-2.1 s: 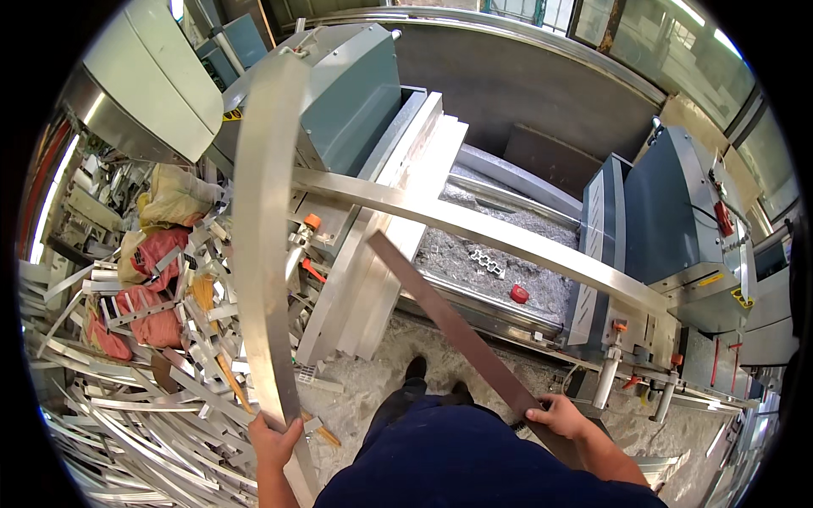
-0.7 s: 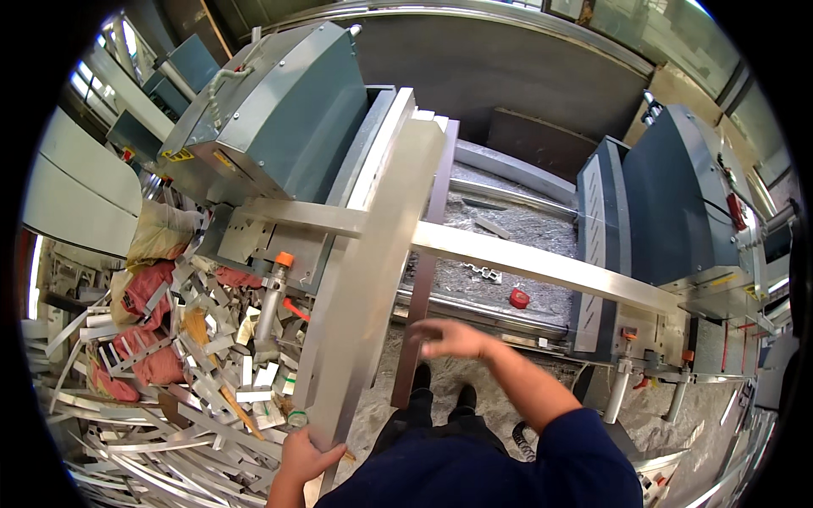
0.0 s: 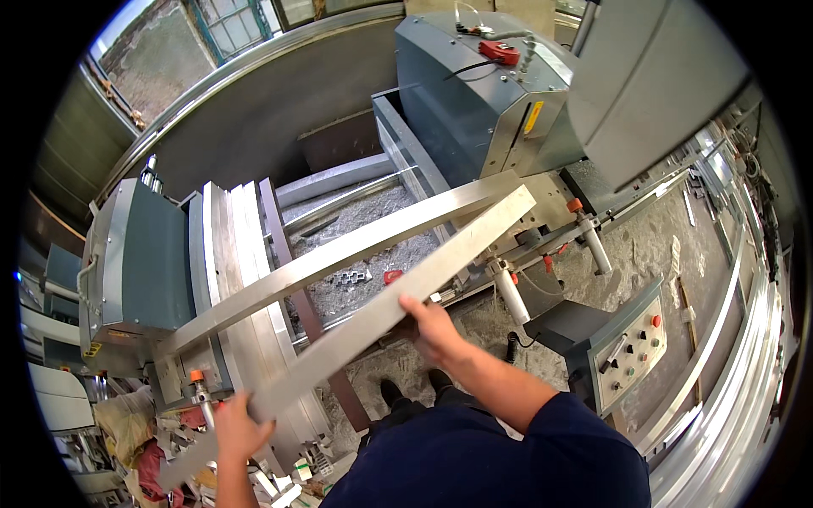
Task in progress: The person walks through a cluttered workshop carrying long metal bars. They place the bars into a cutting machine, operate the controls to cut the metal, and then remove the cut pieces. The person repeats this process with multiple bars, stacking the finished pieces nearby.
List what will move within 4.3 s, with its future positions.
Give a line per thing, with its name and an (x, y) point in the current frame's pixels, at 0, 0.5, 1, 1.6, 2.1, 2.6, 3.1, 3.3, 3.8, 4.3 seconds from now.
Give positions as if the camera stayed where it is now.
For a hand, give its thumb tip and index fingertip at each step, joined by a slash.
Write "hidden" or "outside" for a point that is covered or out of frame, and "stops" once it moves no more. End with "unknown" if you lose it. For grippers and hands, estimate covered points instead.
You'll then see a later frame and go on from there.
silver rectangular aluminium tube: (362, 328) (355, 264) (294, 295) (359, 265) (362, 253) (368, 253) (333, 255) (348, 251) (389, 223) (372, 223)
left hand: (271, 421)/(250, 396) (294, 322)/(274, 278) (292, 315)/(271, 273) (301, 315)/(279, 273) (335, 293)/(295, 264) (331, 293)/(294, 265) (311, 292)/(280, 264) (316, 293)/(283, 262) (325, 292)/(284, 260) (326, 282)/(287, 258)
right hand: (405, 297)/(397, 298) (410, 248)/(413, 273) (424, 272)/(419, 289) (601, 439)/(603, 445) (615, 397)/(620, 398) (616, 386)/(616, 396) (647, 350)/(656, 344) (643, 352)/(653, 345) stops

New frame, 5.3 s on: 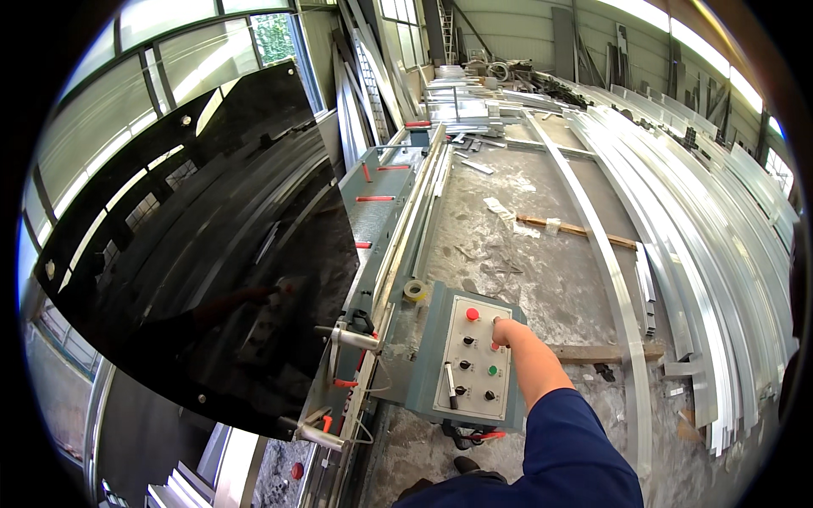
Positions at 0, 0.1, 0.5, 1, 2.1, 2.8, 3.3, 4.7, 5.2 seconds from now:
silver rectangular aluminium tube: (240, 480) (241, 480) (237, 490) (239, 494) outside stops
right hand: (500, 341)/(501, 320) (501, 340)/(501, 318) (502, 338)/(501, 321) (508, 336)/(505, 327) (493, 314)/(489, 311) (518, 369)/(501, 360) (524, 354)/(506, 343) (556, 379)/(529, 366) (581, 402)/(551, 390)

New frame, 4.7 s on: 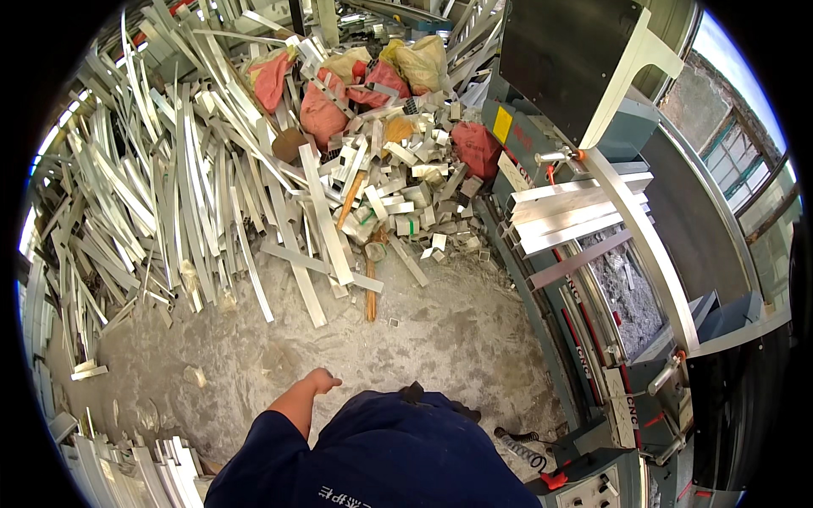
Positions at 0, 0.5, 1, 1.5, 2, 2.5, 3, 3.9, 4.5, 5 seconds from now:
left hand: (341, 382)/(328, 389) (343, 383)/(331, 388) (342, 387)/(329, 389) (343, 386)/(331, 391) (343, 383)/(330, 388) (344, 377)/(332, 378) (441, 339)/(432, 333) (491, 281)/(483, 282) (462, 307)/(456, 301) (475, 321)/(463, 325)
right hand: outside outside outside outside outside outside (562, 507)/outside (586, 501)/outside (687, 403)/(703, 402) (698, 395)/(708, 392)

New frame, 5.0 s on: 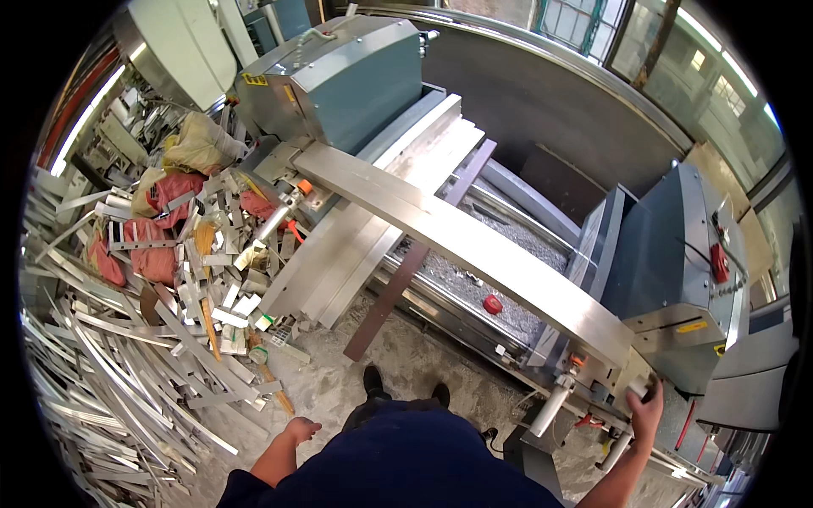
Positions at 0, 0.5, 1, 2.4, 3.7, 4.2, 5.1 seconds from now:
silver rectangular aluminium tube: (460, 244) (460, 244) (460, 244) hidden (420, 205) (315, 273) (394, 222)
silver rectangular aluminium tube: (469, 230) (469, 230) (469, 230) hidden (435, 186) (315, 254) (383, 214)
pair of short aluminium tube offcuts: (639, 380) (245, 172) hidden hidden hidden hidden hidden
pair of short aluminium tube offcuts: hidden hidden (288, 148) (247, 155) hidden hidden hidden
left hand: (320, 425)/(316, 430) (319, 381)/(319, 387) (294, 439)/(300, 449) (376, 493)/(387, 500) (317, 442)/(323, 451) (321, 447)/(327, 453) (315, 468)/(319, 473)
right hand: (631, 394)/(651, 374) (361, 262)/(376, 185) (330, 154)/(334, 128) (264, 134)/(267, 135) (426, 233)/(421, 177) (348, 275)/(314, 231) (415, 212)/(398, 195)

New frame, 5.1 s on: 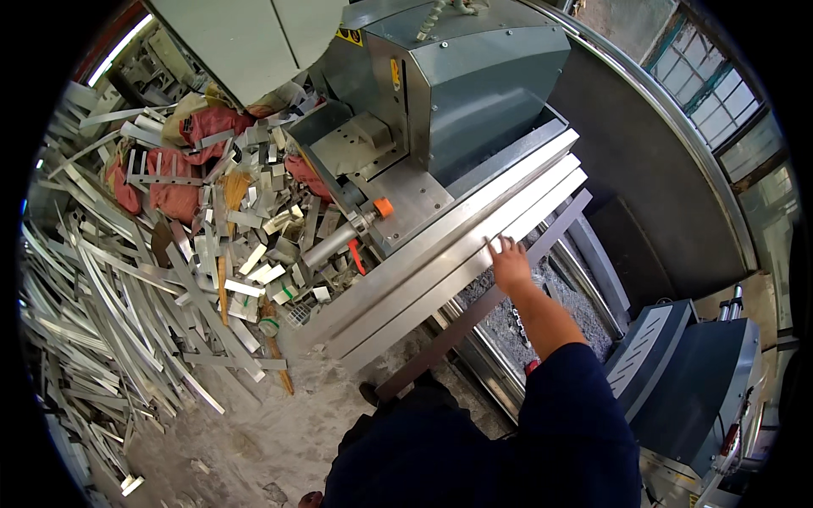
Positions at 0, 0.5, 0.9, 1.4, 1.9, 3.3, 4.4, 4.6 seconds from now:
dark brown metal bar: (493, 297) (487, 305) (463, 299) (463, 299) (463, 299) hidden hidden hidden
left hand: (318, 488)/(318, 489) (328, 496)/(325, 498) (333, 501)/(332, 503) (308, 494)/(311, 495) outside (164, 489)/(168, 490) (130, 442)/(134, 444) (124, 431)/(128, 434)
right hand: (499, 269)/(486, 243) (513, 274)/(503, 280) (510, 301)/(504, 311) (412, 406)/(424, 407) (279, 419)/(290, 412) (162, 423)/(169, 421) (142, 417)/(147, 418) (144, 424)/(150, 425)

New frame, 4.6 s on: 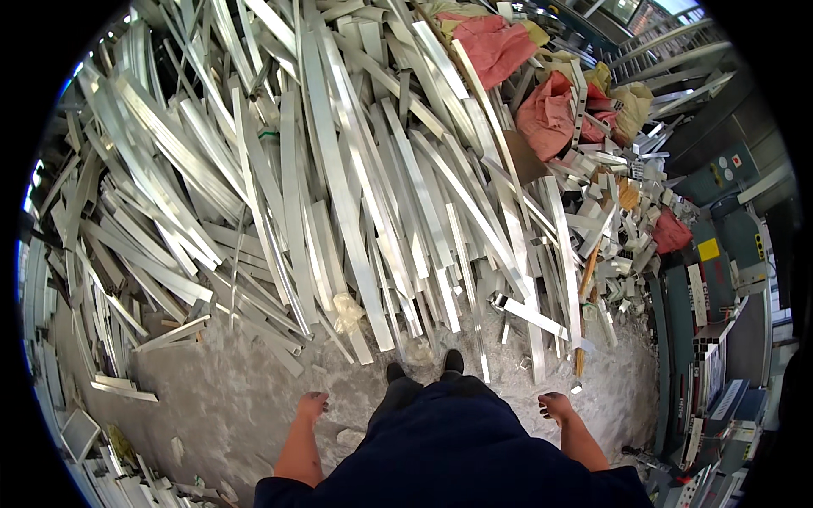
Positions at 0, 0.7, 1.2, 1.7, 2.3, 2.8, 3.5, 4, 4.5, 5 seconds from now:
left hand: (327, 395)/(325, 398) (330, 393)/(328, 397) (343, 430)/(340, 432) (342, 421)/(340, 424) (350, 420)/(348, 425) (352, 425)/(350, 430) (352, 425)/(350, 429) (353, 424)/(350, 428) (354, 427)/(352, 431) (343, 414)/(340, 420)
right hand: (539, 398)/(538, 400) (532, 405)/(531, 409) (532, 380)/(531, 382) (530, 385)/(529, 388) (537, 384)/(536, 386) (536, 379)/(535, 382) (537, 381)/(536, 384) (541, 379)/(539, 382) (539, 380)/(537, 383) (529, 387)/(528, 389)

